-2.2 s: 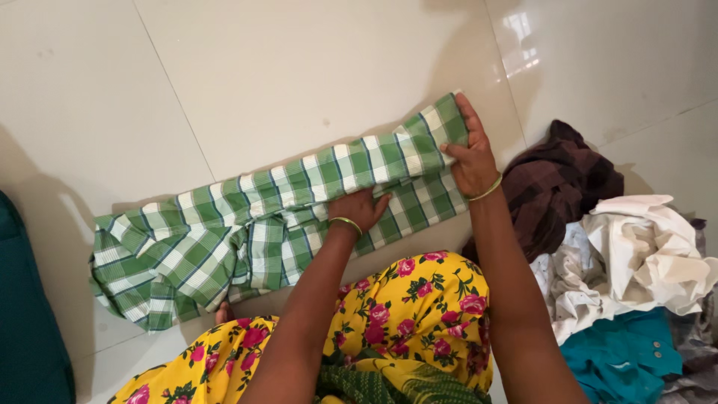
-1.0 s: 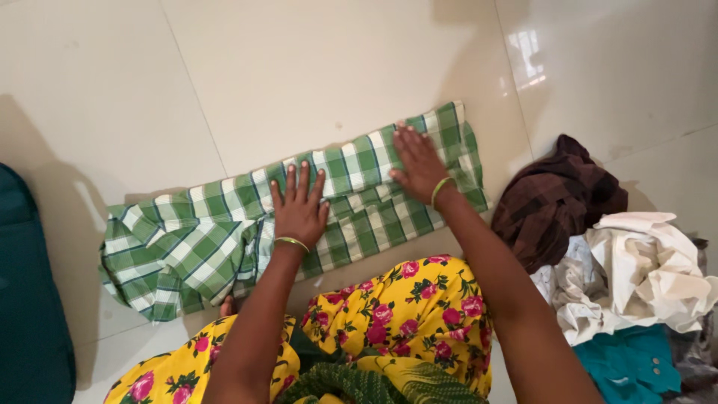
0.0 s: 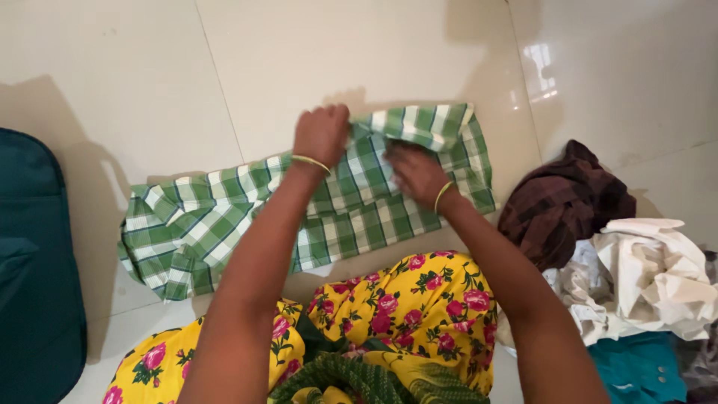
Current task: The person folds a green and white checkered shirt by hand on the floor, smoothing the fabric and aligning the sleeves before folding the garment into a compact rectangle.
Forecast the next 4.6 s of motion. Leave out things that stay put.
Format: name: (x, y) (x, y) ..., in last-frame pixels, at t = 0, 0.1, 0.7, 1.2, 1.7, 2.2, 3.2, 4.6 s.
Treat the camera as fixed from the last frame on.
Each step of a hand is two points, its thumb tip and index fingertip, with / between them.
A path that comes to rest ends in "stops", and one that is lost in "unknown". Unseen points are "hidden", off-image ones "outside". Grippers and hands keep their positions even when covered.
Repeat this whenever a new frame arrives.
green and white checkered shirt: (314, 208) (312, 207) (309, 203) (312, 198) (309, 200) (305, 199) (294, 204) (316, 201)
left hand: (345, 127)/(343, 120) (339, 118)/(336, 115) (365, 204)/(369, 189) (340, 171)/(327, 181) (336, 178)/(332, 179) (322, 181)/(306, 175) (245, 190)/(240, 185) (286, 184)/(273, 159)
right hand: (395, 185)/(384, 163) (401, 165)/(397, 143) (374, 192)/(363, 164) (419, 137)/(437, 119) (436, 133)/(463, 100) (458, 125)/(479, 100) (456, 123)/(465, 108) (392, 165)/(390, 127)

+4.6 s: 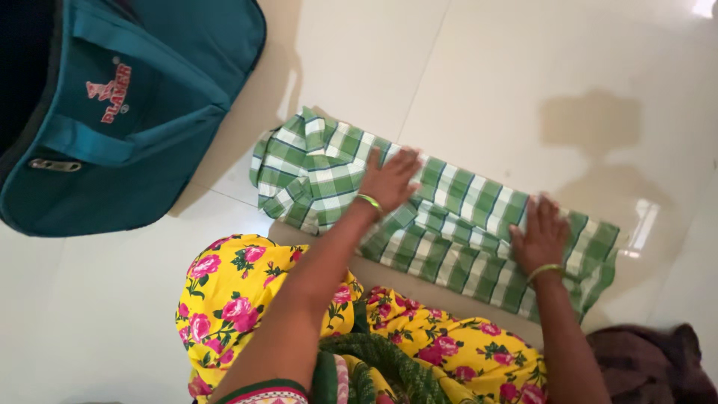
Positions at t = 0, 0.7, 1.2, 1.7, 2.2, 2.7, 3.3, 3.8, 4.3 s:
green and white checkered shirt: (426, 215) (418, 206) (413, 204) (433, 213) (432, 215) (432, 214) (426, 210) (427, 201) (427, 199)
left hand: (419, 186)/(422, 161) (344, 133)/(332, 97) (350, 130)/(337, 98) (443, 196)/(458, 178) (442, 200)/(460, 173) (442, 200)/(458, 170) (441, 198)/(457, 169) (434, 187)/(438, 154) (353, 137)/(350, 104)
right hand: (509, 229)/(530, 198) (560, 220)/(594, 201) (569, 208)/(603, 194) (474, 216)/(488, 184) (553, 213)/(586, 190) (537, 200)/(556, 174) (568, 216)/(591, 193) (481, 212)/(491, 183) (487, 212)/(502, 182)

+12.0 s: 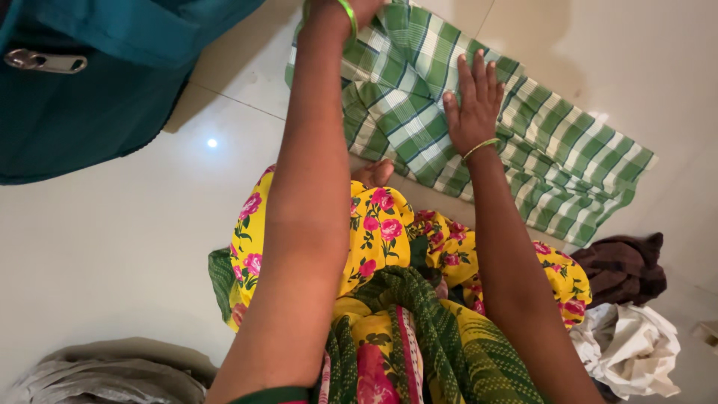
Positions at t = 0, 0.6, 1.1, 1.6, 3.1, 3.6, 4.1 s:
right hand: (447, 90)/(461, 56) (439, 90)/(454, 57) (435, 93)/(452, 59) (444, 90)/(460, 59) (470, 144)/(480, 133) (484, 137)/(487, 130) (438, 93)/(457, 63)

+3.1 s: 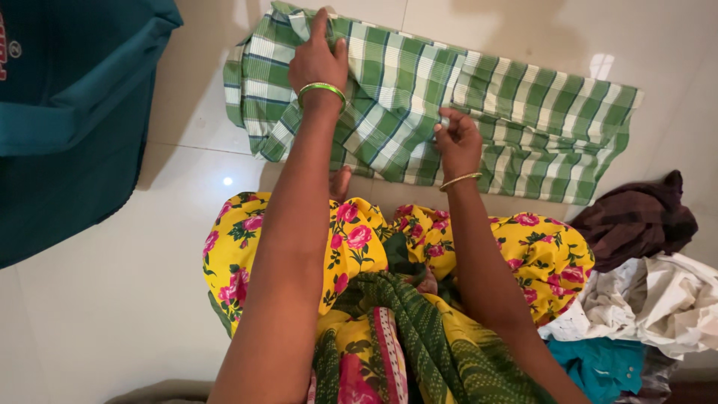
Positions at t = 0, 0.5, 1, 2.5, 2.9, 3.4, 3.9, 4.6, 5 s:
green and white checkered shirt: (429, 112) (432, 112) (424, 112) (441, 120) (441, 119) (442, 119) (437, 122) (447, 118) (446, 120)
left hand: (341, 42)/(321, 11) (343, 34)/(316, 3) (376, 75)/(366, 35) (367, 95)/(359, 52) (367, 93)/(360, 52) (370, 94)/(363, 54) (469, 116)/(475, 105) (465, 110)/(472, 104) (459, 104)/(470, 97)
right hand: (437, 127)/(443, 113) (446, 117)/(447, 110) (387, 88)/(398, 53) (530, 132)/(552, 97) (597, 133)/(618, 113) (536, 133)/(538, 120) (561, 139)/(558, 132) (589, 127)/(597, 123) (591, 130)/(603, 112)

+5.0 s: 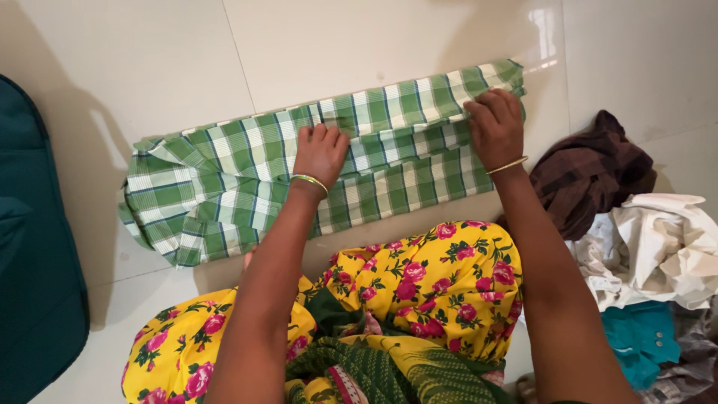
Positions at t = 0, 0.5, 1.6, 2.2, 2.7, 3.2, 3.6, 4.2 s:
left hand: (337, 147)/(342, 137) (335, 141)/(339, 135) (343, 144)/(344, 139) (402, 159)/(387, 150) (377, 165)/(364, 166) (337, 153)/(336, 144) (329, 152)/(333, 142) (331, 164)/(341, 150)
right hand: (471, 118)/(468, 102) (490, 109)/(487, 92) (513, 108)/(506, 97) (517, 102)/(514, 95) (489, 132)/(491, 127) (492, 128)/(496, 124) (501, 126)/(501, 123) (502, 132)/(497, 130)

